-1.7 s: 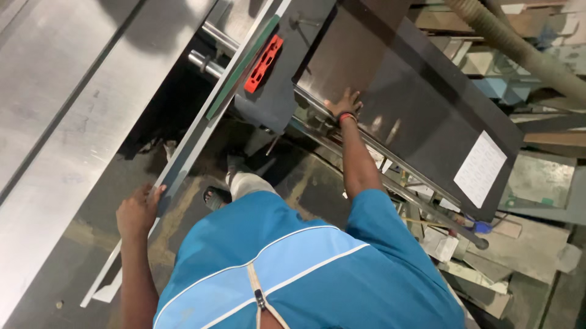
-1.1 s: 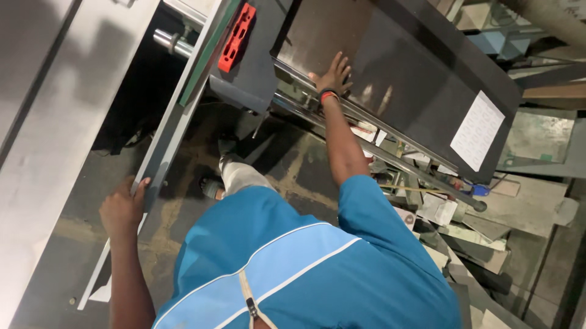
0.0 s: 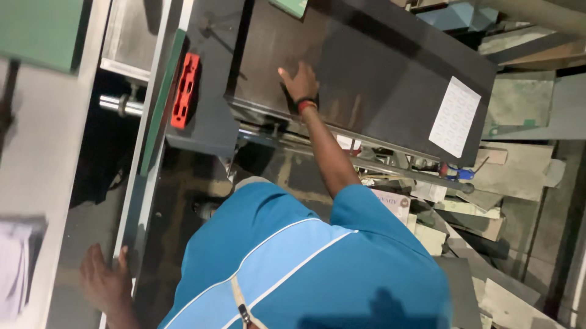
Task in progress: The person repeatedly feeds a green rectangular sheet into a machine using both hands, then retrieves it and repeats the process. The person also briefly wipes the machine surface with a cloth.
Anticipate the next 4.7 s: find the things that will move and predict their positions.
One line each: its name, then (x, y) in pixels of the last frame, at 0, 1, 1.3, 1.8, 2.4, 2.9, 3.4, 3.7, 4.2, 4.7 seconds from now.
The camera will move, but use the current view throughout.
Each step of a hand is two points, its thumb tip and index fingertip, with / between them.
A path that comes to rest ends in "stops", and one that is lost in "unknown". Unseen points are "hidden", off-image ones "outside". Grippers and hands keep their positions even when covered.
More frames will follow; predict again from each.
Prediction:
aluminium rip fence with grey base: (157, 123) (157, 123) (157, 123) (157, 123) (157, 123) (121, 165) (145, 173) (164, 159) (163, 129) (162, 134)
narrow light green board strip: (289, 6) outside (311, 1) (301, 31) hidden hidden hidden hidden hidden hidden
left hand: (124, 249)/(100, 251) (140, 257)/(100, 265) (116, 271)/(77, 280) (99, 271)/(58, 276) (99, 248)/(79, 243) (108, 203)/(110, 196) (135, 218)/(134, 203) (172, 224)/(158, 210) (176, 222)/(161, 208) (175, 220)/(163, 210)
right hand: (278, 70)/(301, 60) (293, 13)/(318, 5) (280, 44)/(305, 31) (224, 160)/(213, 179) (218, 159)/(219, 172) (233, 83)/(243, 87) (227, 72)/(237, 77) (232, 84)/(245, 88) (234, 79)/(241, 83) (232, 82)/(239, 87)

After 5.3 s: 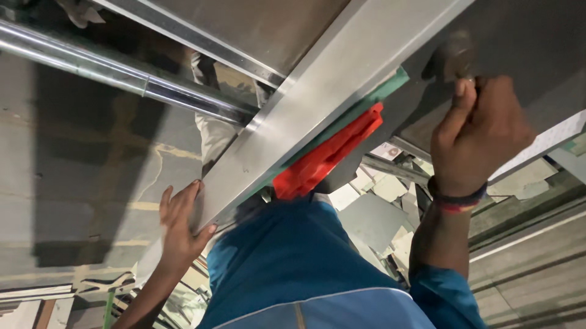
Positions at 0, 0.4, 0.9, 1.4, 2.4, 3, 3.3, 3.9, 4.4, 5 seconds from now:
aluminium rip fence with grey base: (273, 146) (275, 146) (275, 146) (279, 136) (277, 135) (277, 132) (274, 132) (265, 128) (258, 129) (258, 125)
left hand: (219, 223)/(195, 181) (219, 220)/(196, 180) (224, 212)/(193, 176) (226, 209)/(186, 176) (223, 203)/(185, 172) (227, 204)/(193, 173) (229, 205)/(197, 174) (180, 142)/(191, 97) (204, 128)/(217, 94) (159, 109)/(173, 75)
right hand: (474, 81)/(467, 101) (474, 92)/(466, 107) (471, 77)/(471, 109) (478, 63)/(474, 84) (479, 61)/(473, 81) (483, 53)/(473, 54) (479, 46)/(470, 47) (481, 121)/(493, 100) (426, 144)/(417, 136) (408, 144)/(394, 141)

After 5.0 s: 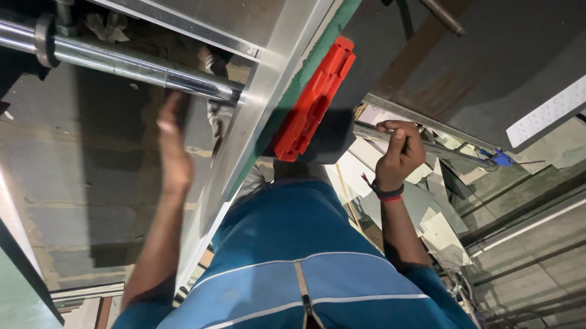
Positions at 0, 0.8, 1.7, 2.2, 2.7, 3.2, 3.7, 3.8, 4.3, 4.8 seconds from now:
aluminium rip fence with grey base: (255, 128) (261, 126) (267, 96) (266, 96) (269, 94) (257, 96) stops
left hand: (161, 124)/(175, 93) (122, 113)/(155, 85) (208, 144)/(210, 162) (211, 154)/(214, 155) (212, 149)/(212, 153) (202, 158)/(216, 162) (201, 165)/(206, 160) (197, 162)/(202, 159) (217, 197)/(206, 186) (159, 193)/(155, 199)
right hand: (400, 128)/(387, 127) (396, 134)/(382, 134) (307, 113)/(294, 115) (304, 110)/(293, 111) (303, 108)/(293, 109) (302, 111)/(293, 112) (317, 106)/(309, 107) (342, 103)/(334, 101) (361, 85)/(374, 67) (331, 52)/(363, 20)

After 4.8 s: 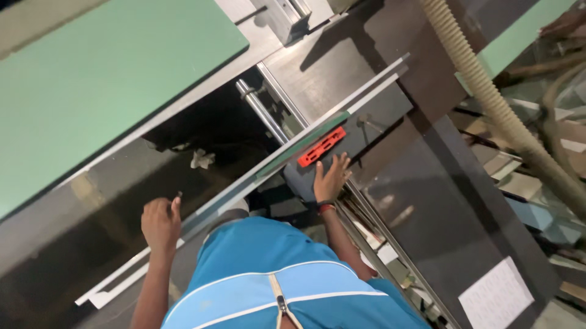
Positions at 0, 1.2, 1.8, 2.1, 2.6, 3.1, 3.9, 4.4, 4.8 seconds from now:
left hand: (177, 201)/(169, 206) (174, 193)/(166, 202) (171, 197)/(157, 193) (176, 199)/(154, 190) (175, 201)/(147, 193) (173, 201)/(151, 192) (173, 200)/(152, 192) (173, 199)/(157, 194) (173, 199)/(161, 197)
right hand: (318, 163)/(335, 153) (317, 162)/(325, 157) stops

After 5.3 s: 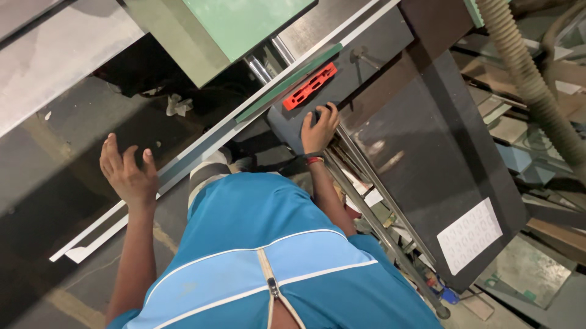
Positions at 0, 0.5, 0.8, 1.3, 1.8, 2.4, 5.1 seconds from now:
right hand: (310, 113)/(318, 108) (312, 113)/(320, 107) (312, 113)/(320, 108) (312, 113)/(321, 108) (313, 113)/(321, 108) (314, 114)/(323, 108) (371, 13)/outside

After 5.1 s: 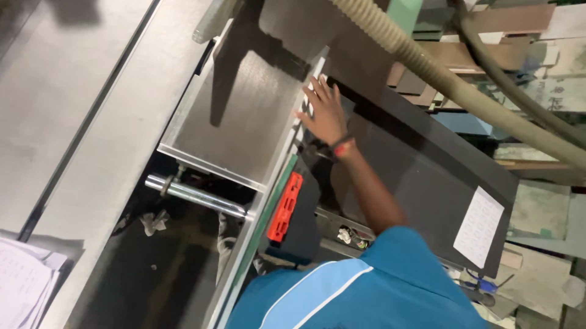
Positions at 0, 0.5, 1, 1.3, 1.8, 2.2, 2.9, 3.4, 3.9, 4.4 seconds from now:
right hand: (295, 112)/(306, 87) (328, 153)/(329, 158) (317, 139)/(319, 141) (314, 138)/(316, 141) (292, 177)/(311, 162) (283, 200)/(296, 184) stops

